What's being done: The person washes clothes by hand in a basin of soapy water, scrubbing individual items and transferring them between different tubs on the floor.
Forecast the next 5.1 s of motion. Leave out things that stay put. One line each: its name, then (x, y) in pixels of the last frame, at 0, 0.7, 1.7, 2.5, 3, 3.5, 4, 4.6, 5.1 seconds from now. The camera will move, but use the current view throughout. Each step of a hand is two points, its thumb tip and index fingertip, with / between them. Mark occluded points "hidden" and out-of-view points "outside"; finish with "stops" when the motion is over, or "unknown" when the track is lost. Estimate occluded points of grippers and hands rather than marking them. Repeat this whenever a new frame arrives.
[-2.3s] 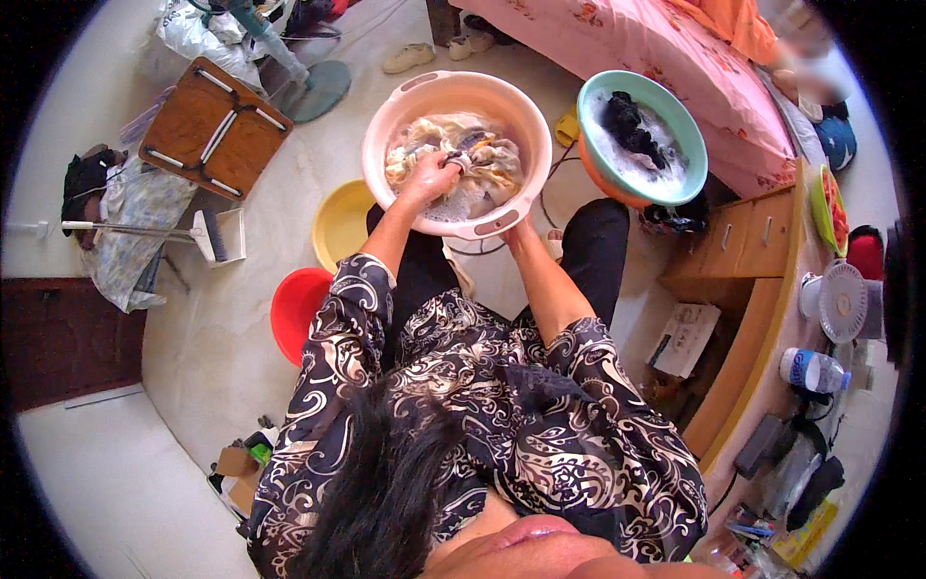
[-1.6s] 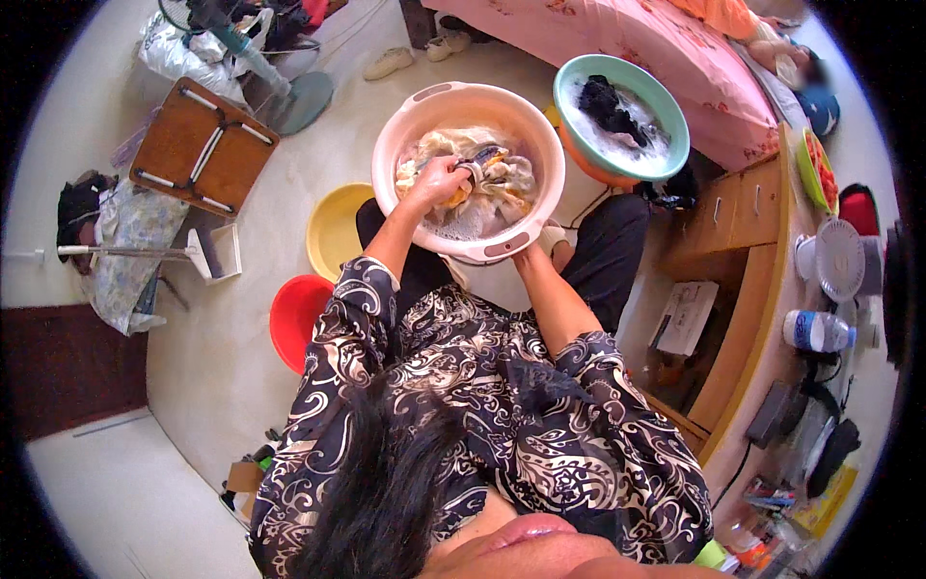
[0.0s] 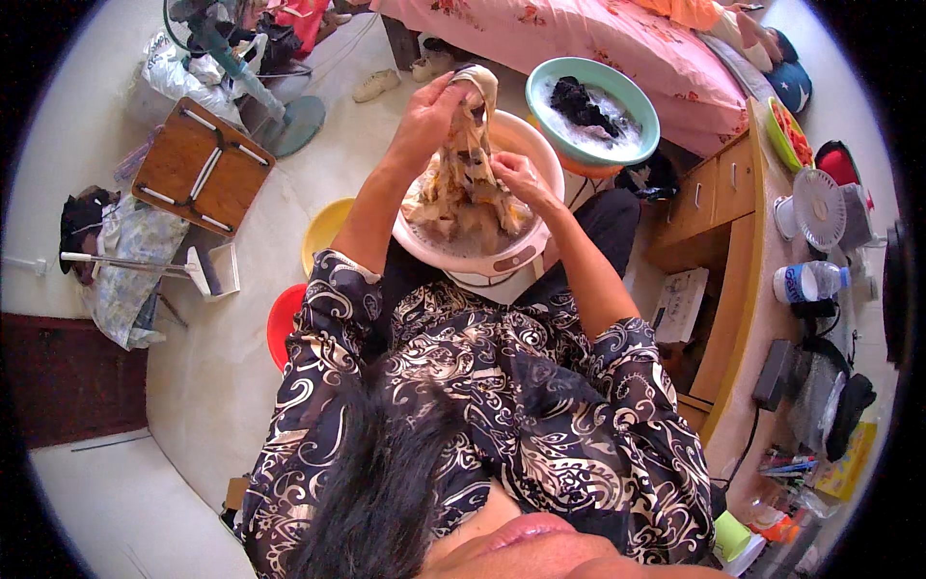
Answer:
bunch of wet light-coloured patterned clothes: (466, 171) (443, 200) (442, 221) (446, 198) (459, 219) (450, 209) (465, 188) (467, 225) (451, 241)
left hand: (464, 83)/(478, 78) (447, 209)/(436, 174) (444, 188)/(444, 189) (448, 216)/(429, 188) (453, 219)/(443, 207) (448, 185)/(443, 177) (444, 202)/(433, 173) (456, 218)/(445, 194) (436, 204)/(432, 201)
right hand: (494, 160)/(493, 167) (465, 203)/(472, 171) (454, 189)/(457, 187) (453, 210)/(460, 182) (465, 207)/(472, 199) (466, 191)/(468, 187) (496, 191)/(504, 191) (458, 206)/(462, 192) (452, 200)/(456, 197)

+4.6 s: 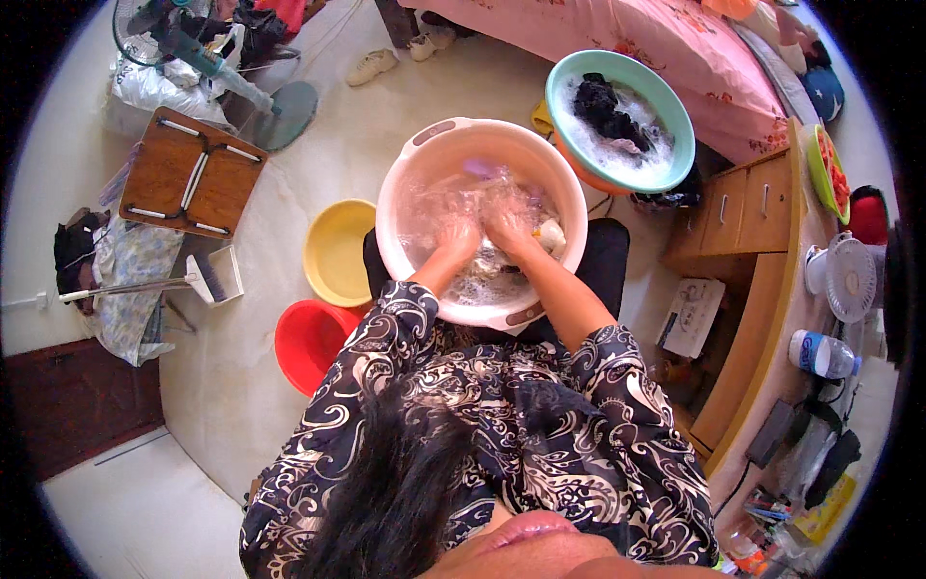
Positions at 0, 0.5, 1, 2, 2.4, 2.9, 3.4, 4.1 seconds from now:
bunch of wet light-coloured patterned clothes: (489, 226) (472, 241) (472, 216) (481, 234) (482, 224) (485, 209) (481, 217) (478, 243)
left hand: (477, 219)/(467, 194) (458, 204)/(454, 200) (445, 180)/(437, 194) (468, 233)/(460, 211) (447, 198)/(446, 194) (474, 198)/(472, 169) (444, 205)/(457, 192) (471, 219)/(466, 199)
right hand: (480, 207)/(484, 193) (474, 200)/(478, 197) (492, 179)/(487, 181) (481, 198)/(488, 186) (501, 181)/(495, 185) (511, 157)/(493, 165) (531, 192)/(530, 193) (485, 216)/(488, 200)

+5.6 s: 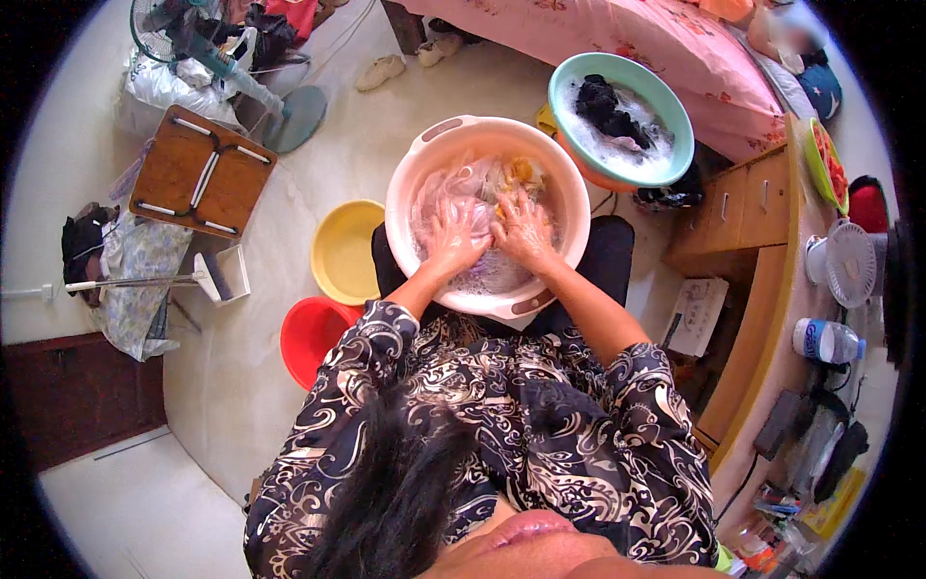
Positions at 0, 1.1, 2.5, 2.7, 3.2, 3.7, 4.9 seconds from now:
bunch of wet light-coloured patterned clothes: (483, 210) (480, 212) (496, 243) (489, 231) (495, 204) (501, 213) (488, 205)
left hand: (488, 238)/(470, 200) (469, 187)/(473, 181) (485, 205)/(478, 193) (478, 201)/(477, 188) (483, 195)/(467, 180) (502, 239)/(483, 206) (448, 186)/(453, 185)
right hand: (497, 225)/(503, 196) (494, 191)/(492, 188) (498, 211)/(501, 200) (498, 205)/(498, 197) (529, 200)/(527, 197) (508, 223)/(513, 196) (525, 181)/(525, 188)

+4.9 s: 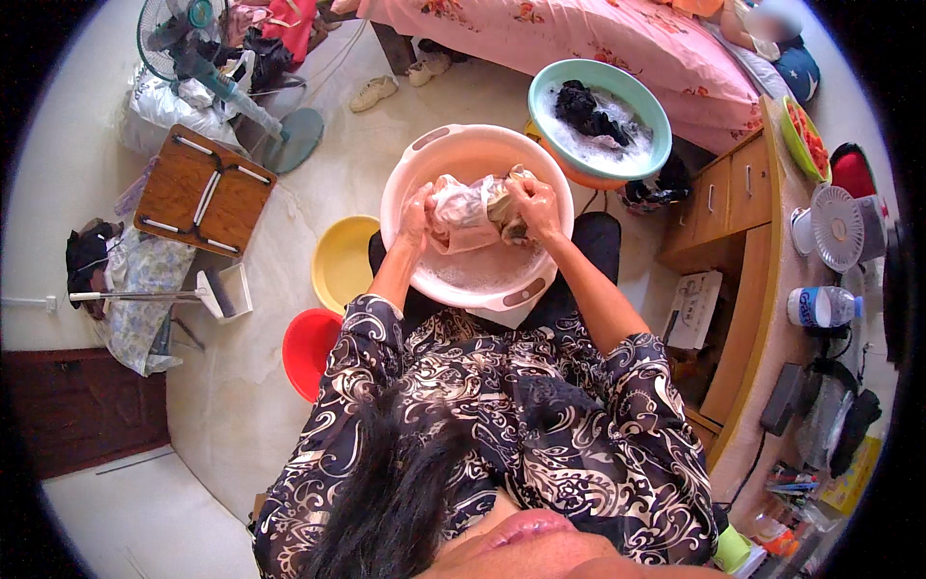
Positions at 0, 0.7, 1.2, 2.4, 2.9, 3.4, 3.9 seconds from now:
bunch of wet light-coloured patterned clothes: (475, 211) (486, 228) (493, 243) (469, 185) (479, 214) (474, 210) (478, 203)
left hand: (435, 195)/(440, 194) (479, 236)/(472, 209) (476, 215)/(471, 206) (409, 145)/(413, 150) (480, 240)/(473, 208) (462, 219)/(463, 215) (448, 195)/(433, 169)
right hand: (509, 185)/(511, 191) (490, 235)/(487, 207) (495, 204)/(496, 193) (497, 162)/(498, 140) (483, 218)/(481, 193) (489, 217)/(490, 195) (487, 149)/(486, 152)

